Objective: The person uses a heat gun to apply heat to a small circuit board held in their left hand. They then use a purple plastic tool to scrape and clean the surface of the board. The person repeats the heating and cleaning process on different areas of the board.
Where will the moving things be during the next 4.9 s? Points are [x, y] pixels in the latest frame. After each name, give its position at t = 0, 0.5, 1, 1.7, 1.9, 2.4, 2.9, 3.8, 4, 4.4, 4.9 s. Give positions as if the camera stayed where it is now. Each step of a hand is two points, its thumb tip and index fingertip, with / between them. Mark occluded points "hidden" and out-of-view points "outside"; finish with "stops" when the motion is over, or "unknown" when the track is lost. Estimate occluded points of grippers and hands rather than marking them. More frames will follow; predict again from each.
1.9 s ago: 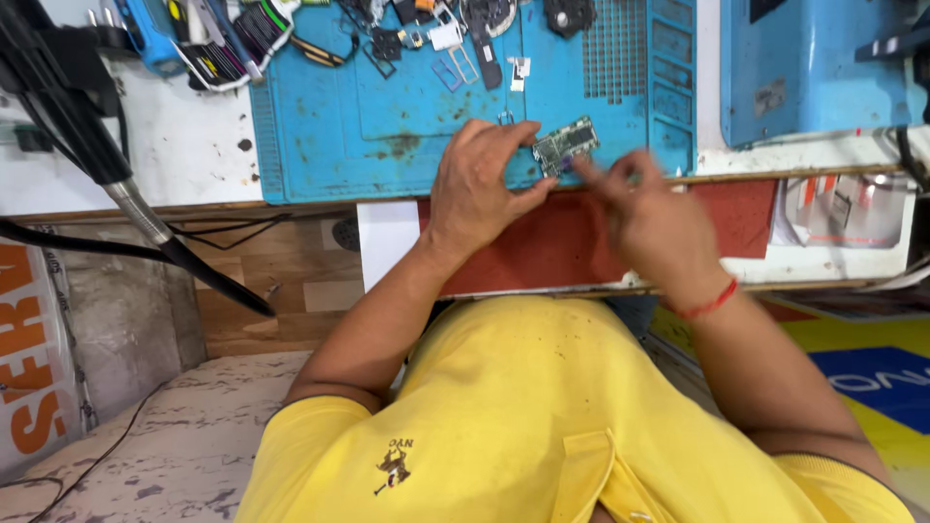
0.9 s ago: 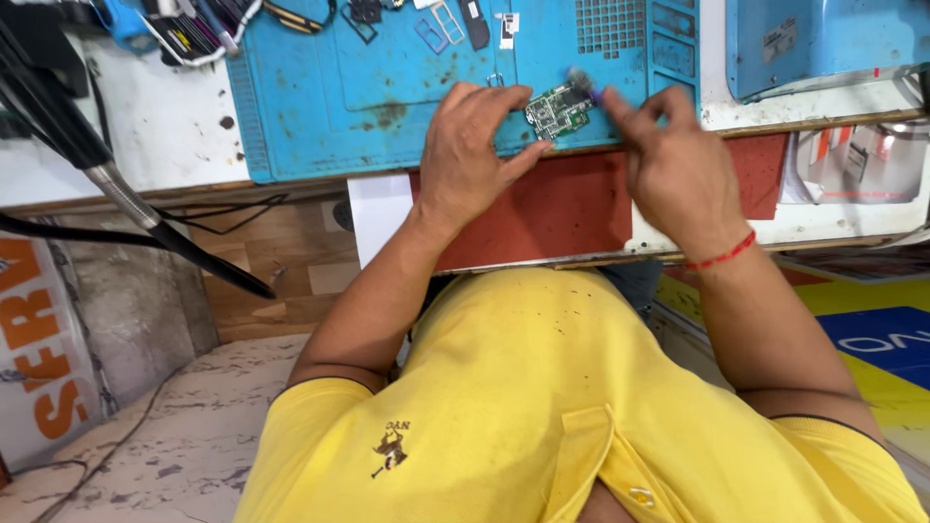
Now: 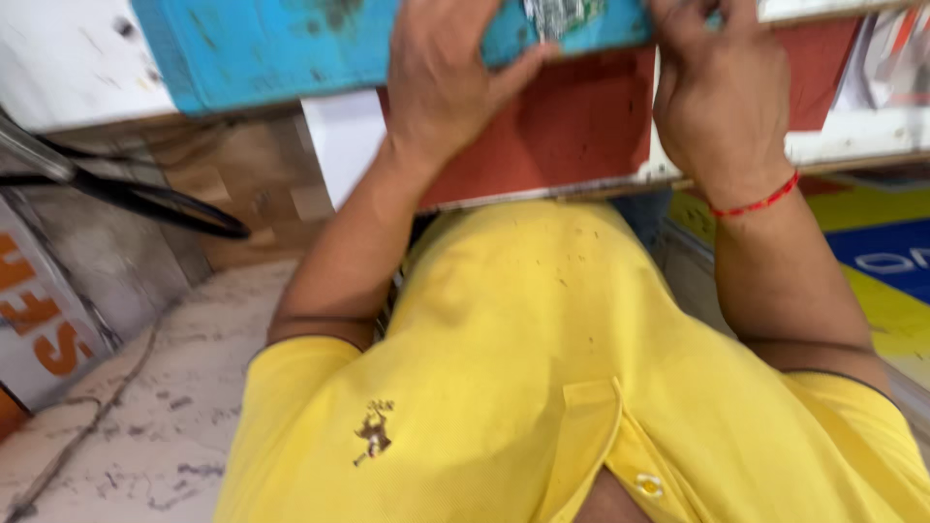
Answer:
small green circuit board: [561, 13] outside outside [579, 0] [581, 4] outside [589, 8] [585, 9] [578, 24] stops
purple and teal toothbrush: [709, 17] [681, 16] [672, 5] [659, 26] [677, 15] [657, 33] [617, 65] [660, 47] outside outside outside
black heat gun with hose: [15, 138] [15, 138] [15, 138] [15, 138] [15, 138] [15, 138] [15, 138] [15, 138] [15, 138] [15, 138] [322, 22]
left hand: [554, 58]/outside [549, 46]/outside [549, 60]/outside [557, 63]/outside [559, 64]/outside [560, 63]/outside [558, 63]/outside [564, 68]/outside [562, 94]/[536, 16] outside/[2, 36] [198, 110]/[218, 52]
right hand: [648, 76]/[617, 26] [652, 87]/[631, 24] [650, 96]/[616, 26] [649, 89]/[610, 24] [643, 86]/[620, 21] [635, 75]/[605, 12] [632, 85]/[607, 29] [649, 72]/[621, 16] [709, 18]/outside [658, 55]/outside [616, 120]/outside

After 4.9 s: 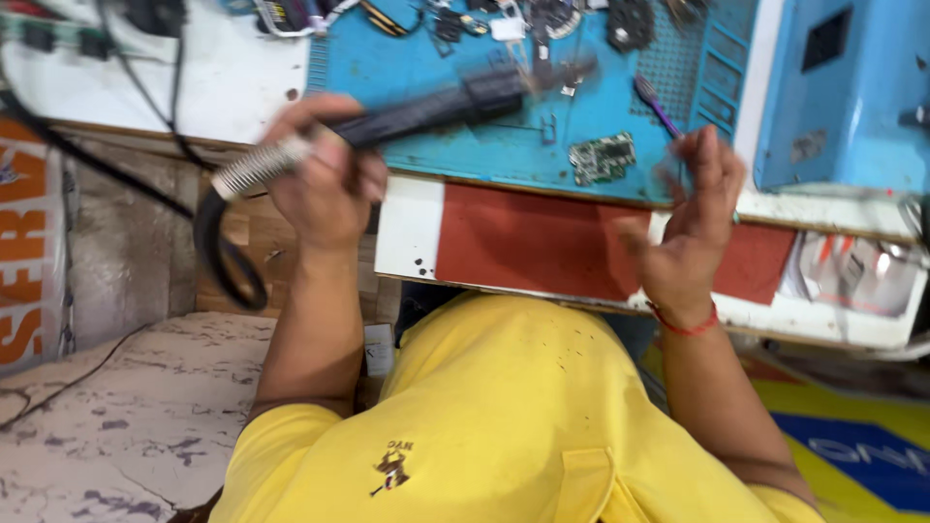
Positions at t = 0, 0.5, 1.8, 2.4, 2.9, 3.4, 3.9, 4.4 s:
small green circuit board: [602, 158] [602, 158] [599, 136] stops
purple and teal toothbrush: [683, 142] [691, 124] stops
black heat gun with hose: [429, 110] [515, 230] [508, 114] [522, 95] [524, 94] [520, 96] [519, 104] [518, 108]
left hand: [327, 142]/[347, 110] [547, 234]/[558, 175] [554, 99]/[557, 107] [564, 89]/[564, 85] [571, 100]/[573, 89] [568, 101]/[569, 95] [571, 105]/[573, 94] [574, 111]/[576, 96]
right hand: [616, 223]/[706, 135] [554, 248]/[588, 172] [617, 160]/[637, 100] [614, 152]/[632, 97] stops

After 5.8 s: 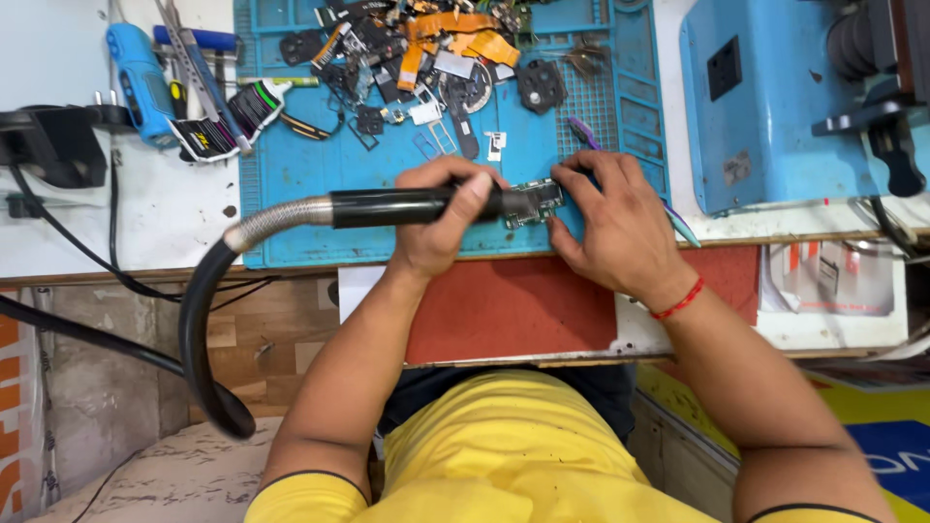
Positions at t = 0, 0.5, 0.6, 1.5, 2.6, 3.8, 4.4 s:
right hand: [555, 222]/[556, 170] [556, 218]/[552, 170] [561, 215]/[554, 168] [559, 206]/[553, 176] [562, 205]/[551, 176] [567, 202]/[560, 174] [572, 198]/[562, 170]

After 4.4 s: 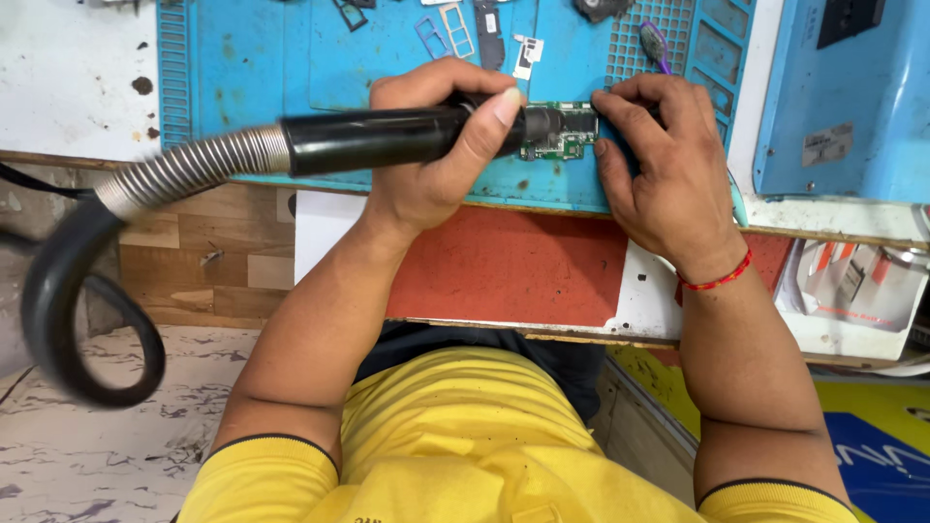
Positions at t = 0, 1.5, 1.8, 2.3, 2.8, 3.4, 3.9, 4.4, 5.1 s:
black heat gun with hose: [414, 135] [424, 138] [433, 149] [424, 133] [425, 145] [412, 135] [434, 152] [417, 134] [423, 147]
left hand: [517, 113]/[519, 99] [535, 132]/[534, 102] [532, 121]/[528, 93] [528, 118]/[530, 95] [515, 118]/[517, 100] [519, 114]/[522, 98] [528, 127]/[527, 104] [515, 116]/[517, 98] [526, 122]/[526, 103]

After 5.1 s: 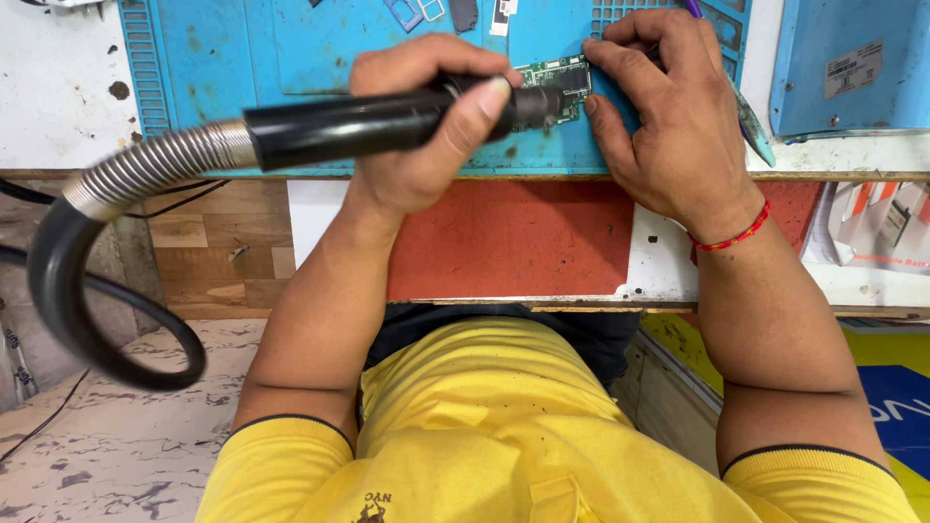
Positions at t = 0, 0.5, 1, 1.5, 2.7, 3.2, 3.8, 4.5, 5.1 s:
black heat gun with hose: [392, 122] [399, 128] [397, 120] [395, 125] [393, 110] [379, 105] [402, 132] [384, 92] [387, 111]
left hand: [498, 83]/[499, 63] [497, 81]/[493, 56] [507, 94]/[507, 70] [493, 76]/[491, 49] [495, 72]/[495, 49] [500, 80]/[506, 55] [505, 100]/[502, 62] [487, 67]/[491, 51] [490, 82]/[493, 71]

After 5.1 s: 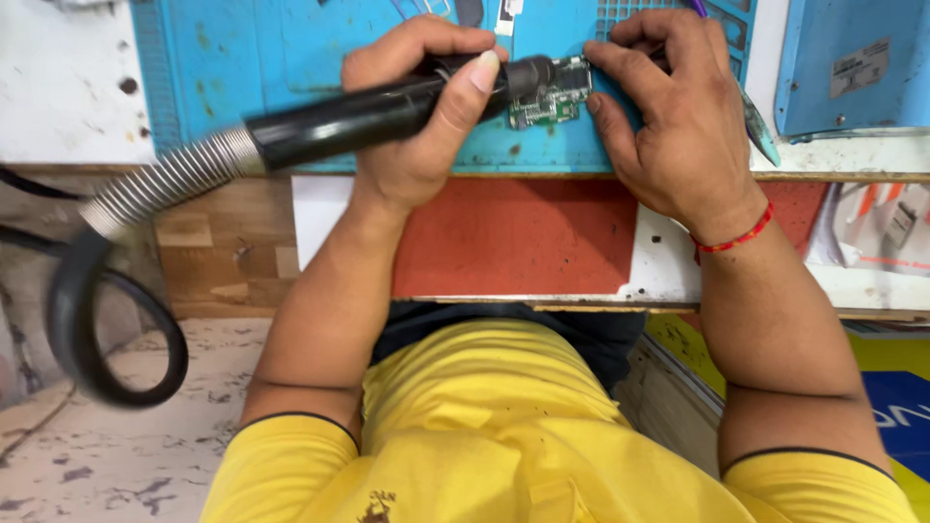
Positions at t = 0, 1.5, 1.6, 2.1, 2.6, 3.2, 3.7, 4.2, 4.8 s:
black heat gun with hose: [392, 110] [400, 104] [407, 114] [404, 120] [406, 115] [404, 112] [406, 109] [408, 121] [399, 116]
left hand: [494, 82]/[497, 72] [504, 62]/[505, 45] [519, 90]/[517, 63] [507, 83]/[507, 65] [509, 80]/[508, 55] [504, 74]/[500, 50] [514, 86]/[512, 61] [510, 85]/[509, 58] [506, 79]/[506, 55]

